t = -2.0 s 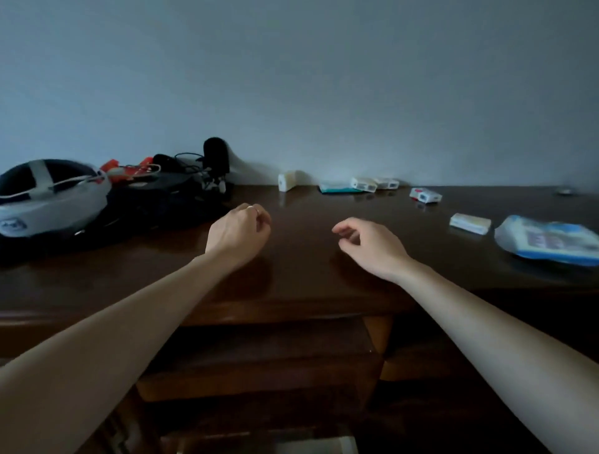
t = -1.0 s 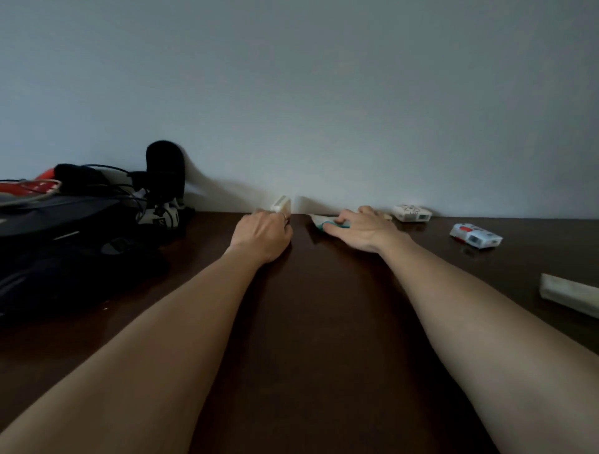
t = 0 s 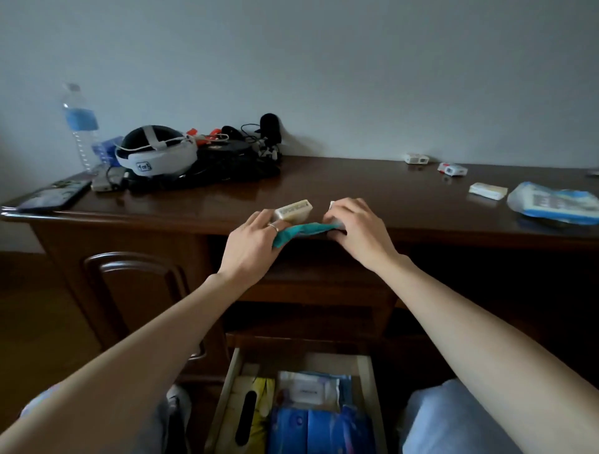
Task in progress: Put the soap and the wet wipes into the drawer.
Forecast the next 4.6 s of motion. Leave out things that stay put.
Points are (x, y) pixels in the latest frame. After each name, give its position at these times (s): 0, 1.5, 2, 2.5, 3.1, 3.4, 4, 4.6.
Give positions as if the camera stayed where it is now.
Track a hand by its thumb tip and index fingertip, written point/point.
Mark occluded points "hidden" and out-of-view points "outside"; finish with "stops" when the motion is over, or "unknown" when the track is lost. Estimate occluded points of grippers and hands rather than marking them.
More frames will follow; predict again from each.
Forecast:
cream soap-sized packet: (294, 211) (265, 376) (263, 379) (254, 368) (267, 376) (255, 371) (266, 366) (257, 368)
white and yellow soap-sized packet: (334, 209) (288, 349) (260, 361) (262, 350) (268, 359) (254, 361) (267, 360) (248, 366)
teal wet wipes pack: (305, 231) (258, 396) (256, 394) (253, 392) (209, 374) (212, 375) (217, 377) (218, 373)
left hand: (284, 239)/(284, 226) (244, 395)/(245, 369) unknown
right hand: (331, 234)/(328, 219) (290, 347)/(287, 333) (266, 347)/(271, 356) (265, 357)/(273, 337) (270, 363)/(275, 362) (258, 360)/(270, 361) (268, 365)/(279, 364) (251, 373)/(258, 376)

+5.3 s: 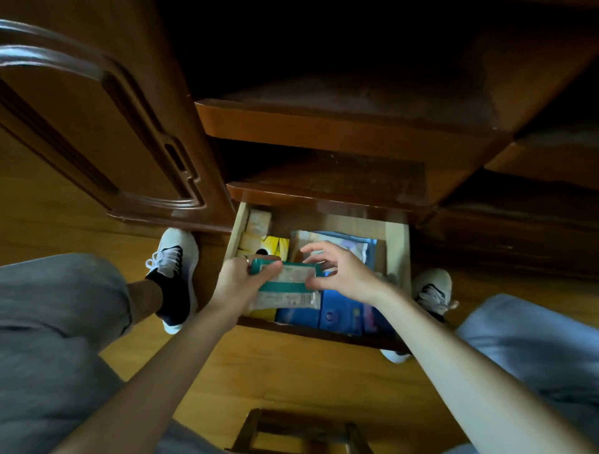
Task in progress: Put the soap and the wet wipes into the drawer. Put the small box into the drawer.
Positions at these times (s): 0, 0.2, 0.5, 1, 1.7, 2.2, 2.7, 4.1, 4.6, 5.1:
teal wet wipes pack: (285, 284) (325, 284) (365, 266) (321, 247) (335, 258) stops
left hand: (280, 263)/(274, 265) (312, 264)/(308, 254) (299, 275)/(300, 269) (275, 275)/(276, 266) (303, 256)/(310, 247) outside outside outside outside outside
right hand: (302, 279)/(301, 256) (329, 280)/(332, 275) (372, 264)/(376, 257) (339, 258)/(326, 243) (353, 257)/(333, 243) outside outside outside outside outside

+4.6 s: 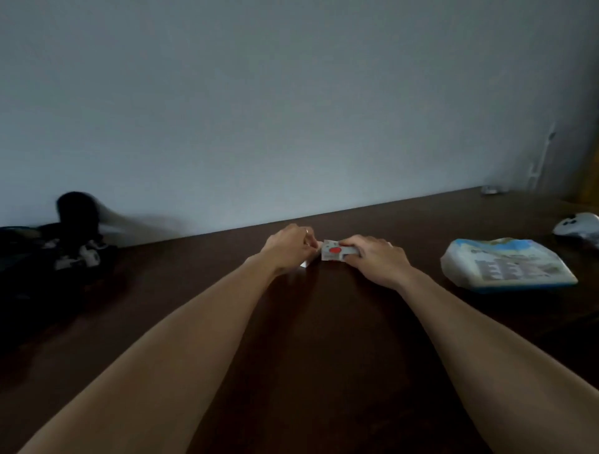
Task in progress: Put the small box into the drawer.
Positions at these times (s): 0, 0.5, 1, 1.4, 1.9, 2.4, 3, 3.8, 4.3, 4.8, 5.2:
small white box with red print: (308, 257) (149, 431) outside outside outside outside outside outside outside outside outside
small blue-white box with red spot: (338, 251) (219, 350) outside outside outside outside outside outside outside outside outside
left hand: (313, 248)/(315, 248) outside/(143, 387) unknown
right hand: (343, 253)/(339, 242) (246, 360)/(243, 318) outside outside outside unknown

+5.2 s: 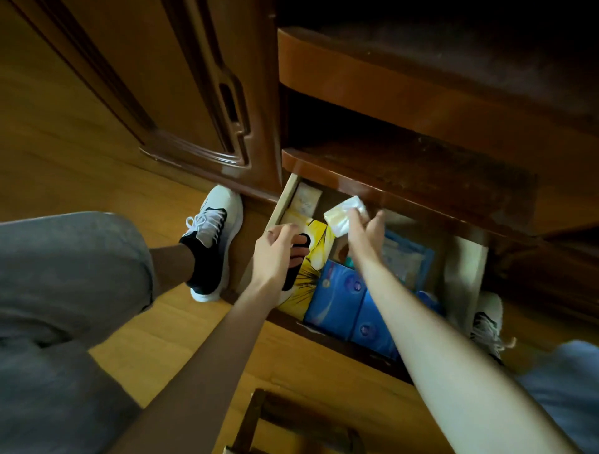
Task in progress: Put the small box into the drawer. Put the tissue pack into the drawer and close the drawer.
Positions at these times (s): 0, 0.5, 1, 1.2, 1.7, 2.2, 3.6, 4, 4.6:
small white box with red print: (343, 216) (329, 209) stops
small blue-white box with red spot: (346, 215) (332, 210) stops
small white and yellow box: (350, 215) (335, 211) stops
large blue and cream tissue pack: hidden hidden hidden hidden hidden hidden outside (428, 352) (471, 330)
left hand: (295, 228)/(302, 232) (293, 230)/(299, 230) (300, 232)/(300, 226) (289, 260)/(289, 245) (345, 249)/(352, 214) unknown
right hand: (347, 212)/(375, 208) (332, 204)/(342, 197) (326, 207)/(345, 207) (332, 217)/(353, 205) (472, 281)/(458, 266) unknown

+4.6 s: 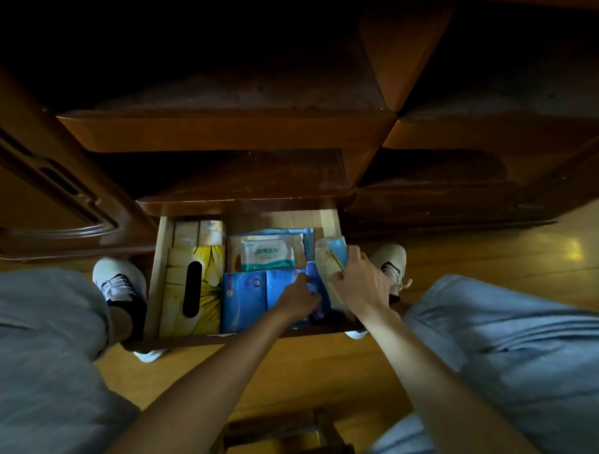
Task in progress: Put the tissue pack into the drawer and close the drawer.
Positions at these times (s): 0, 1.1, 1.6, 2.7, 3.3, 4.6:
large blue and cream tissue pack: (333, 270) (326, 276) (323, 278) (339, 296) stops
wooden drawer: (251, 279) (251, 279) (251, 279) (251, 279) (251, 279) (256, 290)
left hand: (316, 296)/(311, 279) (320, 300)/(314, 298) (315, 301)/(311, 281) (312, 289)/(309, 262) (316, 291)/(311, 266) (264, 349)/(263, 324)
right hand: (334, 266)/(348, 255) (335, 279)/(338, 265) (327, 296)/(329, 286) (325, 282)/(318, 241) (328, 281)/(317, 261) (316, 352)/(317, 320)

